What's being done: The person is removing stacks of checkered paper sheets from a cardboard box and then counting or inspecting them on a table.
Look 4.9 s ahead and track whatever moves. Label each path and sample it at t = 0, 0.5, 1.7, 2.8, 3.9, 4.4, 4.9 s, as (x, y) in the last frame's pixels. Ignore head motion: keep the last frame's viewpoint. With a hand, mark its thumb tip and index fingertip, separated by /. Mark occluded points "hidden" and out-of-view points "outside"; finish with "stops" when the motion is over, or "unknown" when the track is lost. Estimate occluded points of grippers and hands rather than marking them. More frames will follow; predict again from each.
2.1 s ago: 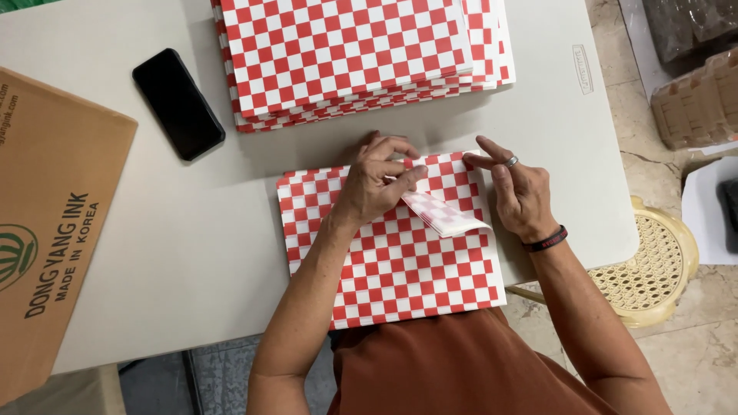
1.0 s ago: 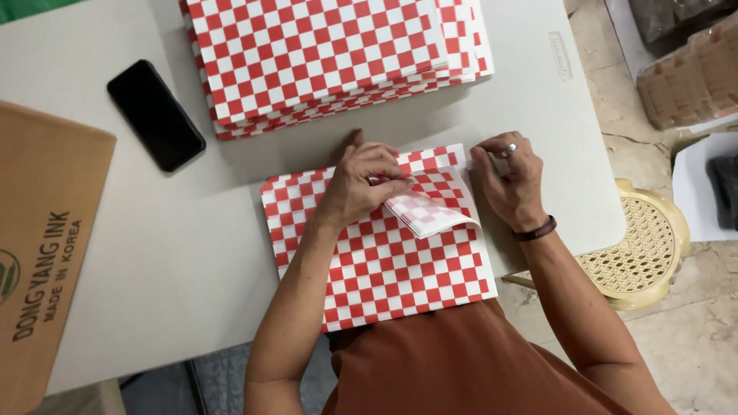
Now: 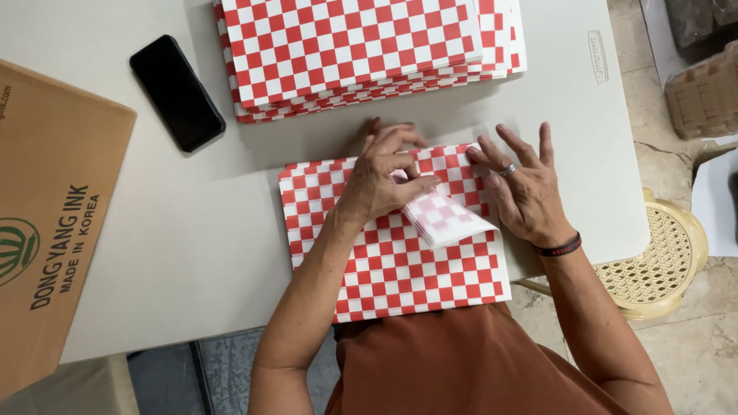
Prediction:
left hand: (436, 183)/(414, 182) (432, 177)/(423, 181) (435, 186)/(419, 181) (432, 182)/(426, 159) (435, 175)/(418, 180) (435, 169)/(418, 183) (430, 166)/(417, 183)
right hand: (492, 177)/(477, 138) (512, 168)/(501, 129) (492, 178)/(473, 138) (516, 172)/(494, 128) (496, 173)/(473, 133) (505, 168)/(483, 127) (515, 167)/(490, 129)

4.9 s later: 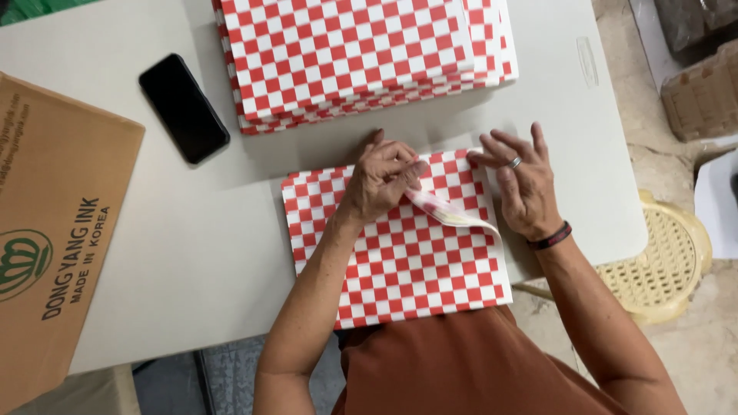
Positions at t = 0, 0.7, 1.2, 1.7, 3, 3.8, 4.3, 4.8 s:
left hand: (427, 171)/(416, 189) (433, 174)/(417, 189) (430, 177)/(422, 173) (435, 181)/(426, 178) (431, 177)/(417, 193) (434, 179)/(418, 189) (433, 173)/(417, 189) (429, 173)/(422, 172)
right hand: (510, 170)/(485, 135) (504, 171)/(480, 135) (517, 169)/(493, 131) (495, 179)/(470, 141) (509, 172)/(485, 134) (495, 172)/(476, 134) (501, 167)/(483, 130) (514, 169)/(490, 130)

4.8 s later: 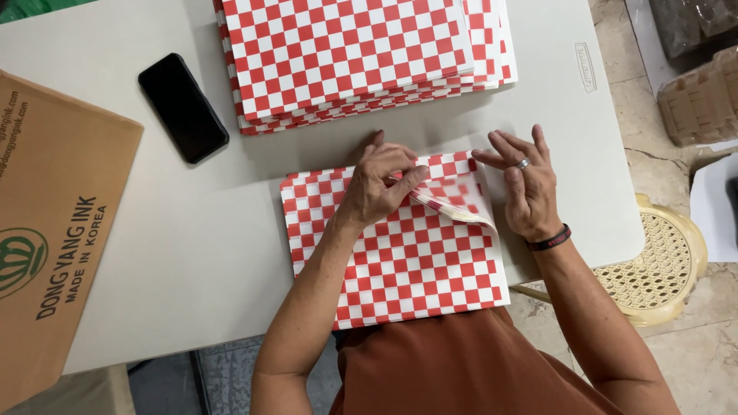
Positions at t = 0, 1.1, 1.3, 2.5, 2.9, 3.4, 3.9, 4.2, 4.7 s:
left hand: (429, 176)/(422, 174) (434, 175)/(417, 188) (433, 177)/(419, 185) (432, 176)/(417, 193) (434, 185)/(426, 173) (434, 182)/(419, 188) (436, 178)/(417, 191) (435, 180)/(424, 174) (434, 177)/(417, 191)
right hand: (513, 172)/(489, 134) (491, 178)/(468, 138) (492, 183)/(468, 141) (483, 172)/(465, 158) (497, 170)/(470, 153) (482, 175)/(461, 162) (482, 174)/(464, 163) (499, 166)/(473, 151) (481, 173)/(463, 160)

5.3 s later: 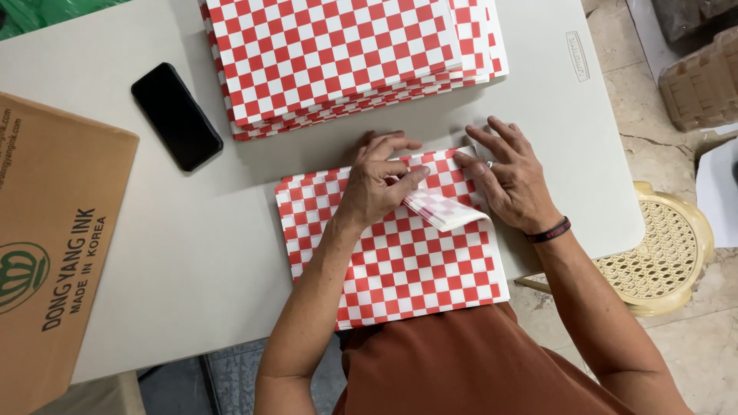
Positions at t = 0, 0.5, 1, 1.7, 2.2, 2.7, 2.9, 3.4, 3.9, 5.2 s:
left hand: (426, 174)/(411, 188) (425, 171)/(408, 188) (424, 174)/(410, 176) (423, 173)/(412, 171) (422, 167)/(409, 175) (424, 167)/(406, 184) (424, 168)/(407, 184) (424, 168)/(405, 185) (424, 174)/(405, 187) (467, 189)/(463, 161)
right hand: (478, 166)/(456, 155) (485, 163)/(461, 157) (492, 159)/(465, 158) (491, 160)/(464, 155) (485, 164)/(458, 151) (470, 170)/(449, 164) (471, 170)/(448, 162) (470, 173)/(447, 159) (492, 161)/(465, 147) (466, 178)/(470, 134)

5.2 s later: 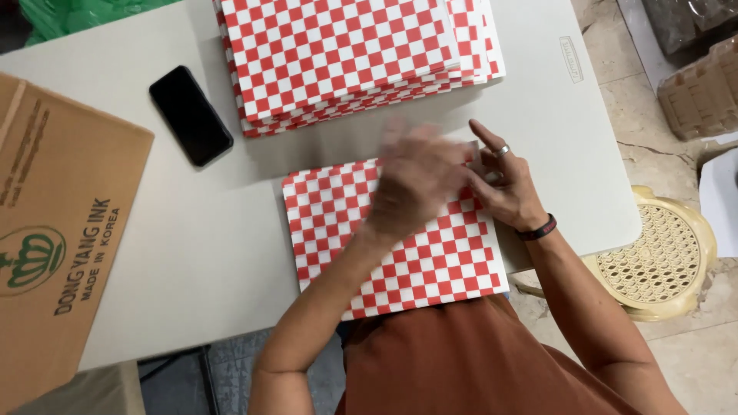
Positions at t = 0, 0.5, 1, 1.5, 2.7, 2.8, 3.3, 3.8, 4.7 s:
left hand: (466, 181)/(462, 154) (589, 295)/(621, 277) (409, 180)/(425, 133) (411, 160)/(412, 184) (420, 158)/(417, 183) (423, 164)/(416, 184) (426, 175)/(420, 170) (430, 182)/(433, 160) (421, 167)/(407, 183)
right hand: (466, 172)/(468, 128) (465, 169)/(474, 124) (462, 180)/(449, 172) (477, 157)/(459, 147) (480, 154)/(460, 149) (476, 157)/(457, 150) (467, 169)/(467, 152) (452, 174)/(461, 177) (468, 167)/(451, 154)

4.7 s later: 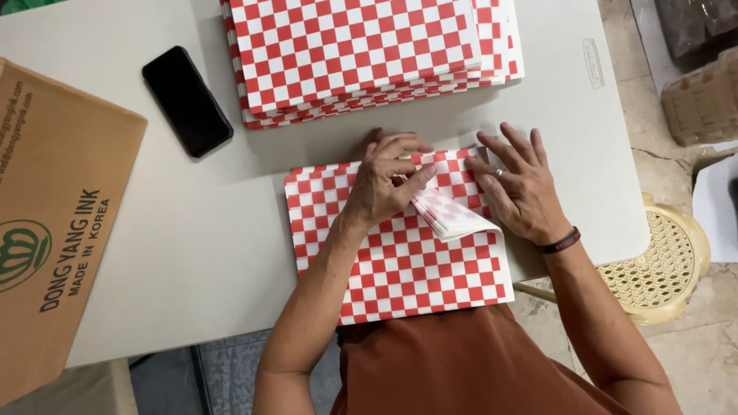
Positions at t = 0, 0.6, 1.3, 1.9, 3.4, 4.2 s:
left hand: (435, 174)/(419, 189) (431, 167)/(418, 189) (434, 183)/(429, 175) (439, 180)/(421, 176) (439, 176)/(430, 165) (437, 165)/(417, 186)
right hand: (484, 176)/(466, 160) (496, 165)/(474, 157) (510, 161)/(481, 148) (506, 164)/(475, 151) (514, 157)/(483, 151) (495, 162)/(472, 157)

